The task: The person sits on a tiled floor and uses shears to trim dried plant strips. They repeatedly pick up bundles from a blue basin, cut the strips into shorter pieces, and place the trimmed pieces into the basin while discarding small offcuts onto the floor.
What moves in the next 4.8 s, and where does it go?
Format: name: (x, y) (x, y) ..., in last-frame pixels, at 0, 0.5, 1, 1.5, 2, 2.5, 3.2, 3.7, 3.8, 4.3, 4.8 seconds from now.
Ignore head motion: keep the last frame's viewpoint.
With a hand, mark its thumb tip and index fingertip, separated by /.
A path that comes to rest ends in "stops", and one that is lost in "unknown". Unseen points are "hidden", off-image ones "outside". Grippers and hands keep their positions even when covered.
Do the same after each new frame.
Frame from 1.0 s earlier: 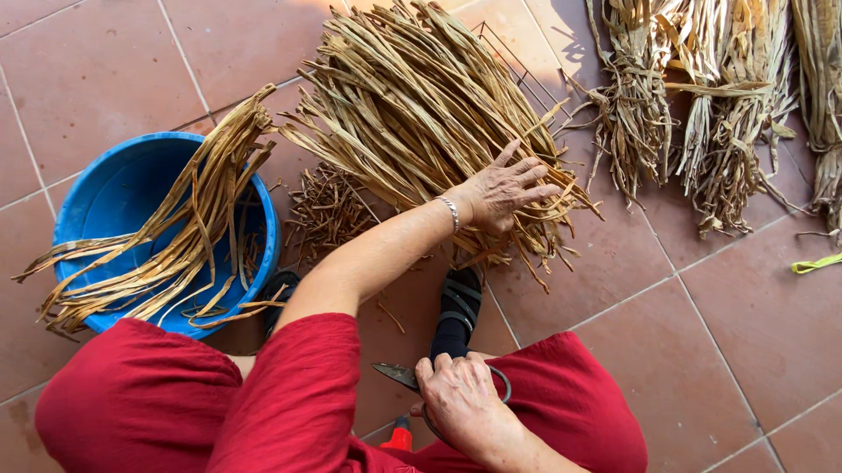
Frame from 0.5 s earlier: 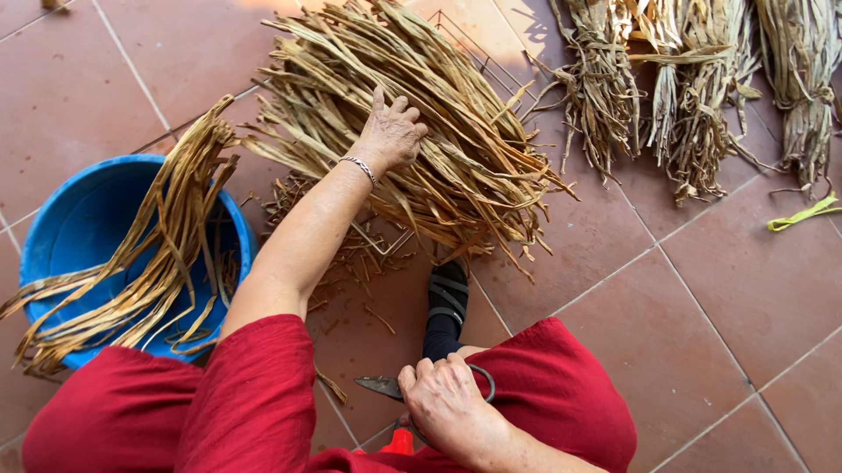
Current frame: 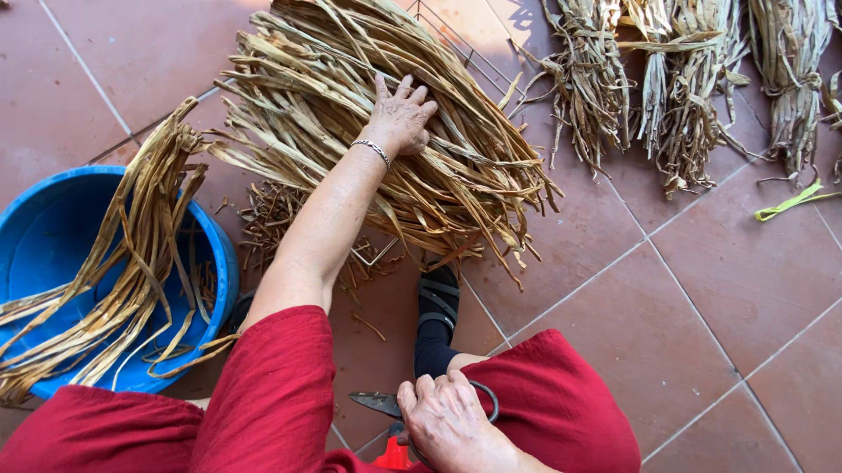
black metal shears: (408, 409) (396, 409) (382, 376) (339, 338) (361, 328) (303, 335) (321, 190) (291, 221) (280, 223) (250, 295) (252, 275)
small bunch of dried plant strips: hidden hidden hidden (102, 246) (131, 215) (36, 215) (251, 251) (273, 271) (266, 272) (220, 337) (229, 332)
left hand: (424, 130)/(437, 102) (375, 181)/(384, 160) (196, 193)/(200, 176) (121, 237)/(119, 230) (146, 206)/(133, 193) (49, 211)/(53, 209) (245, 346)/(262, 327) (291, 359)/(309, 332) (289, 362)/(308, 337) (80, 306)/(146, 277) (66, 264)/(133, 261)
right hand: (414, 416)/(415, 396) (401, 424)/(403, 401) (388, 399)/(380, 362) (349, 358)/(333, 313) (376, 353)/(355, 308) (300, 362)/(301, 312) (268, 222)/(297, 185) (245, 256)/(261, 210) (237, 263)/(249, 217) (222, 341)/(222, 291) (209, 315)/(227, 269)

